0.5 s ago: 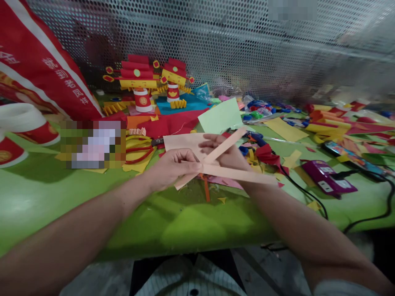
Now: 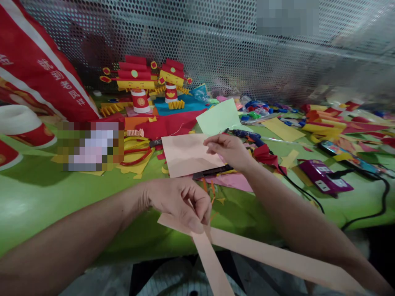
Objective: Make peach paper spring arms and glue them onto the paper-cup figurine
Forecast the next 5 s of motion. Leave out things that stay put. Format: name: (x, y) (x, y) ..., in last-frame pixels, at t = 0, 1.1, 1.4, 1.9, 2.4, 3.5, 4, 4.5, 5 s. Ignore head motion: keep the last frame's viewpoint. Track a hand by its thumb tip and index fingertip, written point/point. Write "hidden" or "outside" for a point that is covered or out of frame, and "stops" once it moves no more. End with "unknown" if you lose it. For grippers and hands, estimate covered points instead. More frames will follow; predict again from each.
peach paper strip: (275, 257) (221, 153) (216, 161) (194, 143) (193, 125) (184, 117) (186, 123) (184, 125) (179, 122)
peach paper strip: (210, 261) (195, 147) (206, 146) (216, 136) (211, 148) (209, 140) (225, 130) (228, 128) (237, 123)
left hand: (213, 242)/(192, 226) (192, 156)/(183, 158) (188, 157)/(181, 159) (177, 142)/(171, 144) (187, 117)/(183, 121) (200, 130)/(199, 143) (206, 141)/(206, 141) (205, 141)/(204, 146) (198, 136)/(198, 142)
right hand: (207, 146)/(205, 145) (201, 145)/(200, 152) (208, 140)/(211, 145) (231, 127)/(230, 131) (211, 137)/(210, 139) (214, 135)/(211, 136) (223, 125)/(225, 132) (208, 137)/(210, 142) (212, 135)/(216, 139)

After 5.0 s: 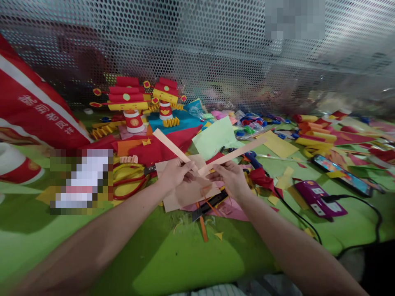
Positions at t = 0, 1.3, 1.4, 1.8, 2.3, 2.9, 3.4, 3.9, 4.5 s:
peach paper strip: (176, 150) (178, 152) (179, 152) (182, 153) (172, 149) (172, 148) (177, 150) (163, 144) (144, 129)
peach paper strip: (235, 154) (237, 153) (235, 153) (236, 151) (217, 157) (210, 153) (203, 151) (201, 151) (182, 150)
left hand: (196, 164)/(196, 171) (199, 168)/(199, 175) (199, 169)/(199, 175) (202, 171)/(203, 172) (192, 162)/(194, 166) (191, 161)/(193, 165) (192, 165)/(194, 170) (182, 151)/(184, 156) (161, 143)/(160, 149)
right hand: (210, 166)/(214, 167) (209, 167)/(210, 170) (208, 169)/(209, 171) (204, 170)/(206, 174) (208, 170)/(208, 172) (226, 157)/(221, 157) (204, 162)/(206, 162) (200, 168)/(197, 167) (238, 150)/(240, 153)

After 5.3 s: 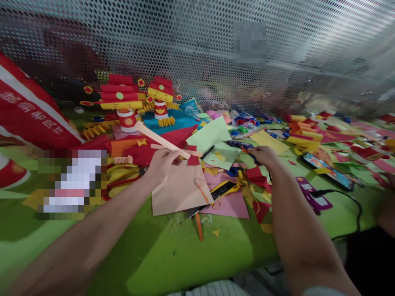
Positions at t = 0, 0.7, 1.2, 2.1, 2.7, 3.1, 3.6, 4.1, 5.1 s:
peach paper strip: (163, 141) (163, 141) (176, 149) (212, 194) (164, 140) stops
blue hot glue gun: (242, 146) (229, 145) (222, 150) (242, 131) (222, 148) (219, 151) (217, 152) (214, 155) (213, 156)
left hand: (181, 152)/(186, 156) (185, 153)/(191, 157) (195, 164)/(198, 165) (222, 209)/(219, 213) (182, 153)/(183, 160) (179, 152)/(182, 158) (180, 153)/(185, 159) (180, 155)/(184, 160) (180, 156)/(183, 162)
right hand: (246, 150)/(249, 156) (229, 157)/(234, 149) (224, 162)/(226, 151) (236, 142)/(241, 142) (217, 158)/(221, 159) (216, 157)/(218, 160) (214, 160)/(218, 161) (211, 163)/(216, 164) (210, 165)/(217, 167)

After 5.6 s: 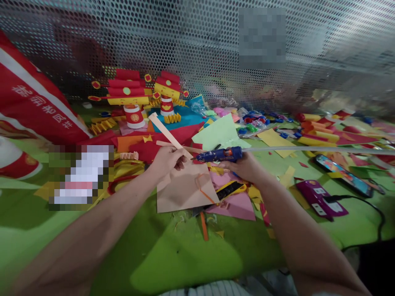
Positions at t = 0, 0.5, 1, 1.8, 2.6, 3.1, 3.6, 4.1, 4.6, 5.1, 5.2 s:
peach paper strip: (170, 136) (170, 136) (170, 136) (171, 136) (174, 140) (174, 139) (174, 140) (176, 138) (175, 133) (169, 128) (167, 128)
peach paper strip: (186, 148) (186, 148) (186, 148) (185, 148) (218, 136) (219, 135) (223, 133) (224, 131) (211, 138) (204, 134) (203, 132)
blue hot glue gun: (222, 155) (246, 135) (259, 146) (255, 152) stops
small red paper piece: (198, 156) (198, 156) (198, 156) (198, 156) (198, 156) (198, 156) (198, 156) (198, 156) (216, 152) (230, 148) (218, 148)
left hand: (185, 152)/(188, 159) (186, 151)/(186, 160) (184, 150)/(187, 158) (183, 150)/(184, 159) (191, 153)/(194, 160) (193, 154)/(196, 161) (196, 154)/(197, 161) (199, 160)/(198, 160) (195, 158)/(193, 157) (191, 154)/(189, 152) (190, 153)/(188, 152)
right hand: (216, 163)/(224, 164) (239, 143)/(242, 149) (256, 143)/(257, 153) (200, 152)/(199, 152) (203, 152)/(207, 157) (200, 152)/(205, 156) (201, 152)/(206, 157) (200, 153)/(203, 157) (228, 154)/(231, 152) (233, 151)/(232, 154) (223, 154)/(221, 156)

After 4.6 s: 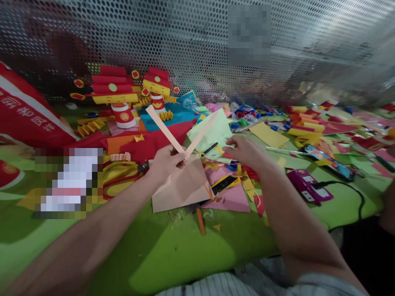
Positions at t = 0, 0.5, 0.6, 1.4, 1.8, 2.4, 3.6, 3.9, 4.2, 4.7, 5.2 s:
peach paper strip: (166, 132) (160, 127) (158, 126) (154, 128) (150, 124) (152, 125) (168, 132) (166, 134) (167, 133) (180, 134) (203, 178)
peach paper strip: (202, 134) (195, 130) (193, 129) (193, 121) (189, 117) (190, 119) (219, 129) (223, 129) (222, 130) (220, 131) (219, 127)
small red paper piece: (210, 147) (223, 143) (211, 144) (167, 177) (142, 220) (144, 218) (151, 215) stops
left hand: (188, 155)/(186, 155) (184, 151)/(182, 150) (183, 151)/(181, 150) (180, 150)/(179, 148) (178, 145)/(175, 145) (179, 147)/(176, 147) (194, 157)/(191, 158) (196, 157)/(193, 159) (195, 156)/(192, 159) (186, 154)/(191, 158) (196, 152)/(191, 161)
right hand: (221, 150)/(224, 147) (226, 146)/(225, 149) (216, 150)/(214, 152) (179, 199)/(173, 191) (171, 248)/(154, 235) (169, 245)/(152, 227) (196, 151)/(202, 157) (196, 151)/(201, 158) (196, 150)/(201, 157) (193, 155)/(196, 159) (192, 154)/(195, 159)

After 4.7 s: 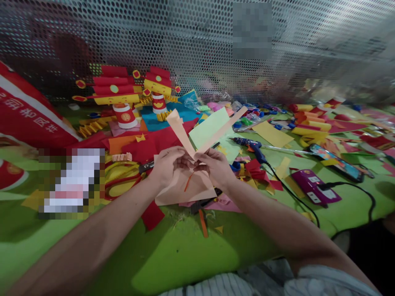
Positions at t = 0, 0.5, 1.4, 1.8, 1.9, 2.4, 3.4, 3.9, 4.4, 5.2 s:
peach paper strip: (181, 134) (205, 179) (214, 186) (216, 182) (214, 181) (211, 177) (207, 180) (206, 181) (214, 182) (208, 165)
peach paper strip: (222, 131) (223, 127) (228, 130) (221, 129) (224, 128) (231, 130) (206, 197) (179, 192) (173, 189) (176, 188)
left hand: (188, 155)/(192, 158) (198, 152)/(192, 161) (198, 154)/(191, 161) (197, 155)/(191, 161) (196, 155)/(191, 161) (198, 157)/(193, 161) (194, 154)/(189, 159) (198, 156)/(193, 160) (196, 162)/(198, 167) (198, 162)/(196, 162)
right hand: (194, 155)/(198, 159) (194, 154)/(197, 160) (193, 155)/(194, 160) (197, 150)/(196, 160) (195, 153)/(194, 159) (190, 161)/(194, 161) (195, 165)/(188, 154) (196, 163)/(187, 157) (196, 162)/(198, 167) (198, 162)/(197, 160)

